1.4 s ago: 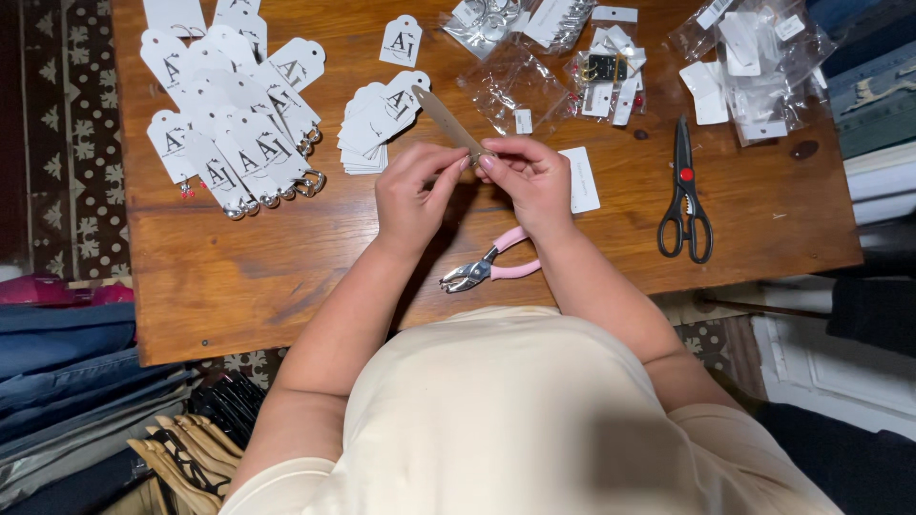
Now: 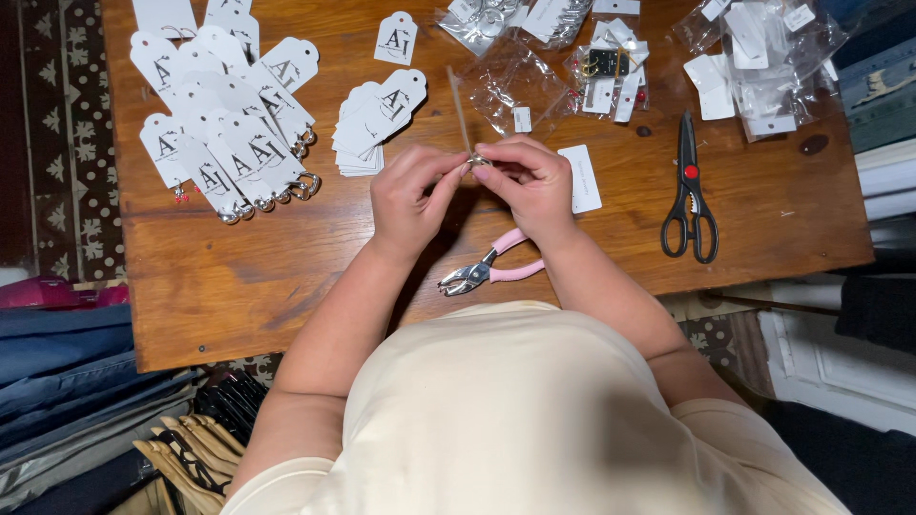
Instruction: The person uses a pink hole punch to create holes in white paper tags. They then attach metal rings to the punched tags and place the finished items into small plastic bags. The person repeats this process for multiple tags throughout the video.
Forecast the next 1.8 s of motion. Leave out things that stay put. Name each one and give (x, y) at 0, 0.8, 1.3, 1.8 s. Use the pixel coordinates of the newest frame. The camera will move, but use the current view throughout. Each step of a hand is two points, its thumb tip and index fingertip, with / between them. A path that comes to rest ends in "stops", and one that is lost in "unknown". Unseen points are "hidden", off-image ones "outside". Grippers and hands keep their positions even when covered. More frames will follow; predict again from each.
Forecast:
white paper tag with silver earrings: (461, 120) (449, 150) (396, 169) (257, 192)
left hand: (463, 163)/(469, 160) (443, 180)/(444, 177) (405, 183)/(407, 190) (248, 208)/(247, 213)
right hand: (476, 168)/(480, 149) (459, 190)/(458, 173) (415, 233)/(417, 232) (440, 221)/(441, 222)

